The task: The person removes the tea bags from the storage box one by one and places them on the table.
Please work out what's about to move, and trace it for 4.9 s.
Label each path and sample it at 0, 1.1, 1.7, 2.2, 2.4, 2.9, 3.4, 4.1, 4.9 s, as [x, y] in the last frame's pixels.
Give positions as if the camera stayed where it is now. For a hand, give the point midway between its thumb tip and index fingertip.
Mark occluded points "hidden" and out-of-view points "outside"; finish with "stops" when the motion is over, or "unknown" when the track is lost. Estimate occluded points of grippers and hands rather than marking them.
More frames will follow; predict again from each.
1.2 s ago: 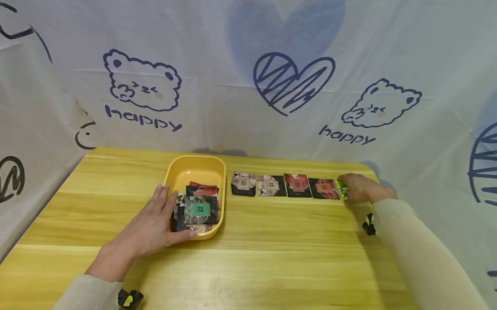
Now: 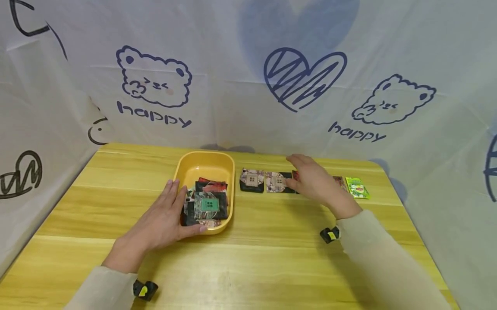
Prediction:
teal and black tea bag: [210, 205] [205, 205] [201, 206] [201, 206] [201, 206] [200, 204] [216, 177] [252, 196] [243, 204]
right hand: [282, 169] [208, 193] [205, 202] [205, 203] [204, 202] [203, 200] [217, 176] [252, 192] [243, 200]

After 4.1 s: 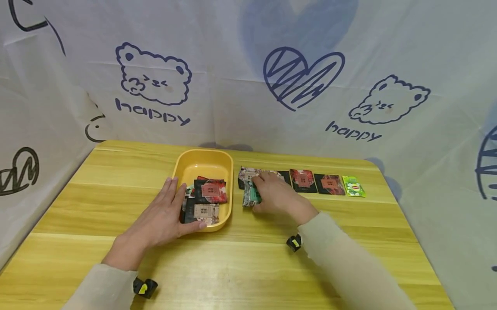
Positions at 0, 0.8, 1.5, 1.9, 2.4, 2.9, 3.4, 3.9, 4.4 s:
teal and black tea bag: [252, 194] [243, 201] stops
dark red and black tea bag: [211, 191] [211, 191] [211, 191] [211, 191] [211, 191] [204, 191] stops
right hand: [250, 190] [242, 198] [242, 196] [236, 180] [212, 183] [206, 190] stops

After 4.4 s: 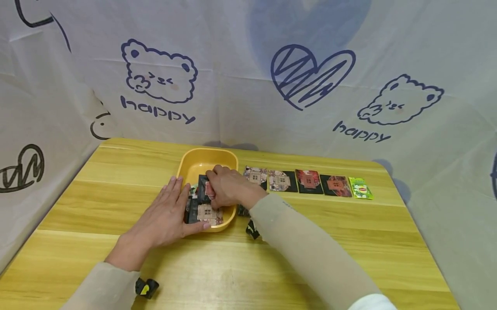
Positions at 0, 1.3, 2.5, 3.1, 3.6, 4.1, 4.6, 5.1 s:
dark red and black tea bag: [206, 189] [280, 192] [286, 206] [285, 207] [294, 207] stops
bright red and black tea bag: hidden [213, 187] [213, 187] [213, 187] [213, 187] [213, 187] [203, 186] [203, 186]
right hand: [211, 189] [275, 188] [281, 201] [279, 201] [253, 188] [216, 179] [208, 192] [209, 197]

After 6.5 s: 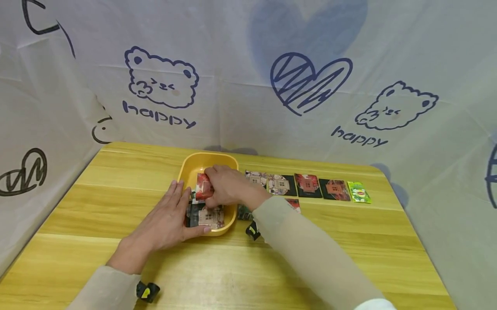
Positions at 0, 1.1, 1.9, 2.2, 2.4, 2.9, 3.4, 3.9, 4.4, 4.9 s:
bright red and black tea bag: [204, 186] [295, 194] [310, 208] [309, 209] [309, 209] [308, 207] [320, 211] stops
right hand: [207, 186] [291, 192] [306, 205] [306, 206] [306, 206] [296, 199] [255, 183] [209, 202] [206, 211] [206, 207]

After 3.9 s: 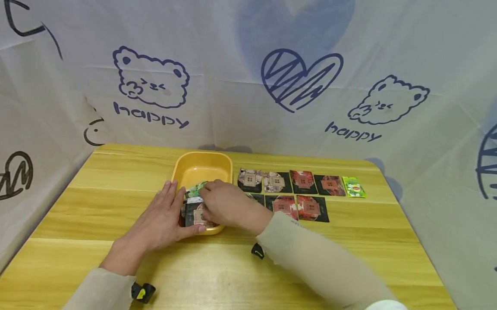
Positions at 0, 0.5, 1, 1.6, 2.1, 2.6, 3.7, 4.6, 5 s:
beige and black tea bag: [198, 214] [195, 215] [195, 210] [195, 210] [195, 211] [195, 211] [247, 186] [339, 209] [338, 210]
right hand: [204, 201] [201, 210] [202, 206] [203, 208] [200, 206] [200, 207] [249, 186] [334, 201] [333, 202]

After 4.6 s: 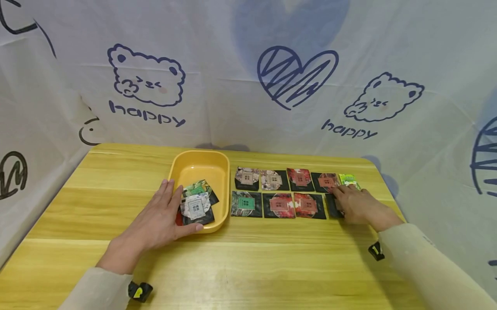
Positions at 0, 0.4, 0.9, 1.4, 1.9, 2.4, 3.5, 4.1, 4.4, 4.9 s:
white and black tea bag: [196, 208] [196, 208] [196, 208] [196, 208] [191, 210] [191, 210] [200, 191] [238, 177] [261, 178] [322, 186]
right hand: [331, 199] [330, 199] [308, 190] [226, 186] [194, 207] [192, 207] [205, 188] [238, 178] [260, 178] [318, 185]

